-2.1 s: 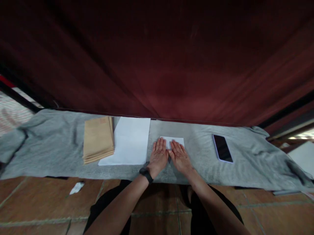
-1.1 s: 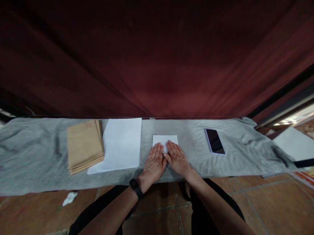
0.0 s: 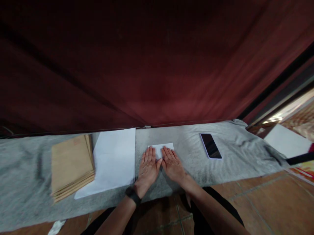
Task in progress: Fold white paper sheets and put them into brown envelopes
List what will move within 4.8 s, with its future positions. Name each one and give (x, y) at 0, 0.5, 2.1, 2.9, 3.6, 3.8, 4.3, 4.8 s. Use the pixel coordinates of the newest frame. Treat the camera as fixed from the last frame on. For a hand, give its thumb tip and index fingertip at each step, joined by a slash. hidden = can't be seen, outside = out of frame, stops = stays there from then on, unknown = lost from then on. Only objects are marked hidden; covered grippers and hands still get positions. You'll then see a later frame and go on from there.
left hand: (160, 160)/(154, 150) (151, 159)/(152, 151) unknown
right hand: (163, 161)/(162, 150) (162, 165)/(161, 152) (173, 154)/(172, 155) (164, 162)/(162, 152) (169, 161)/(169, 150) (170, 160)/(170, 150) (167, 164)/(166, 152) (170, 162)/(167, 152)

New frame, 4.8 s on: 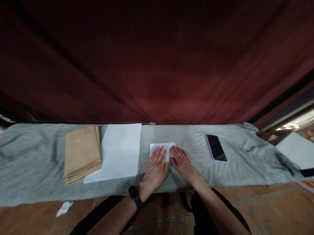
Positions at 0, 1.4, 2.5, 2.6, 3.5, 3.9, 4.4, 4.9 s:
folded white paper: (163, 151) (163, 152) (175, 135) (167, 139) (164, 153) (163, 147) (174, 135) (165, 149)
left hand: (164, 163)/(165, 150) (163, 159)/(157, 147) (166, 152)/(163, 141) (165, 150)/(166, 142) (156, 150)/(156, 149) (153, 145)/(153, 146) (157, 144)/(156, 141) (155, 152)/(151, 138)
right hand: (172, 160)/(171, 149) (172, 155)/(175, 145) (185, 142)/(184, 141) (175, 151)/(172, 149) (176, 149)/(174, 151) (178, 153)/(171, 141) (177, 142)/(172, 141) (179, 148)/(178, 145)

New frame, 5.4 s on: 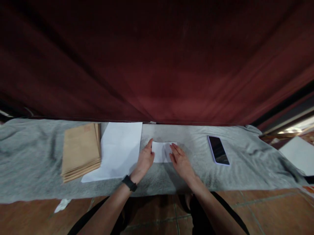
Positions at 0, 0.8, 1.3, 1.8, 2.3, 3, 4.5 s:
folded white paper: (164, 152) (165, 152) (165, 148) (165, 145) (168, 155) stops
left hand: (151, 153)/(152, 139) (170, 164)/(163, 150) (167, 156)/(165, 146) (161, 148)/(162, 148) (153, 154)/(157, 145) (160, 157)/(162, 151) (165, 163)/(164, 150)
right hand: (173, 155)/(170, 146) (177, 155)/(178, 146) (177, 147)/(175, 147) (176, 149)/(175, 149) (181, 149)/(180, 145) (166, 161)/(163, 150) (166, 161)/(166, 150)

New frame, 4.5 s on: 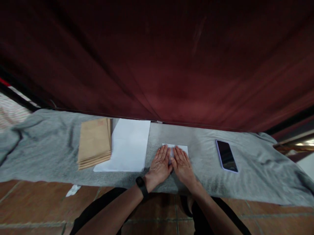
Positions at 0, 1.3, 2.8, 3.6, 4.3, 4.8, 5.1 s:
folded white paper: (175, 153) (174, 154) (177, 150) (176, 146) (174, 149) stops
left hand: (171, 162)/(170, 150) (170, 168)/(170, 154) (162, 156)/(167, 153) (163, 153)/(172, 148) (168, 161)/(172, 158) (158, 155)/(159, 150) (163, 160)/(164, 149)
right hand: (172, 160)/(172, 150) (172, 165)/(172, 153) (193, 150)/(192, 143) (190, 147)/(186, 148) (173, 158)/(172, 148) stops

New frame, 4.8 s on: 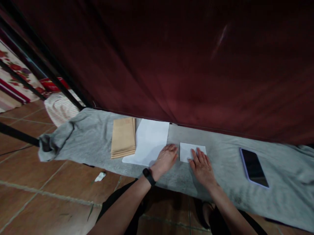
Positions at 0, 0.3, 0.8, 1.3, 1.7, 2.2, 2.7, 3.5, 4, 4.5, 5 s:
brown envelope: (123, 134) (123, 134) (123, 134) (123, 134) (123, 134) (123, 134) (123, 134) (123, 134) (123, 133) (119, 130) (169, 138)
left hand: (178, 155)/(178, 150) (183, 160)/(184, 150) (190, 169)/(190, 156) (189, 168)/(187, 154) (184, 160)/(186, 152) (191, 161)/(191, 150) (190, 159)/(185, 147) (168, 144)/(164, 135) (125, 143)/(117, 142) (116, 137)/(113, 136) (177, 149)/(173, 146)
right hand: (191, 162)/(193, 151) (192, 161)/(194, 151) (191, 160)/(191, 150) (194, 159)/(196, 149) (201, 158)/(203, 150) (202, 158)/(204, 150) (205, 157)/(206, 151) (191, 161)/(192, 150) (191, 161)/(192, 151) (191, 161)/(191, 151) (189, 151)/(185, 146)

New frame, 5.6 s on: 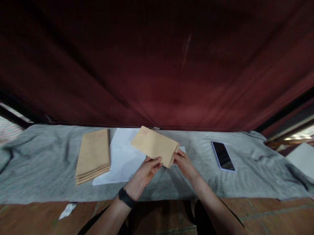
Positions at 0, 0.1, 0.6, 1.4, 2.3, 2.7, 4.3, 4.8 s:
brown envelope: (155, 146) (155, 145) (158, 158) stops
left hand: (162, 159)/(158, 155) (164, 161)/(162, 160) (165, 175)/(166, 148) (160, 171)/(164, 148) (160, 169)/(164, 148) stops
right hand: (171, 153)/(169, 152) (171, 152)/(170, 152) (176, 155)/(172, 154) (184, 147)/(181, 148) (214, 152)/(227, 153) (214, 152)/(227, 152) (225, 158)/(227, 157) (216, 153)/(226, 152)

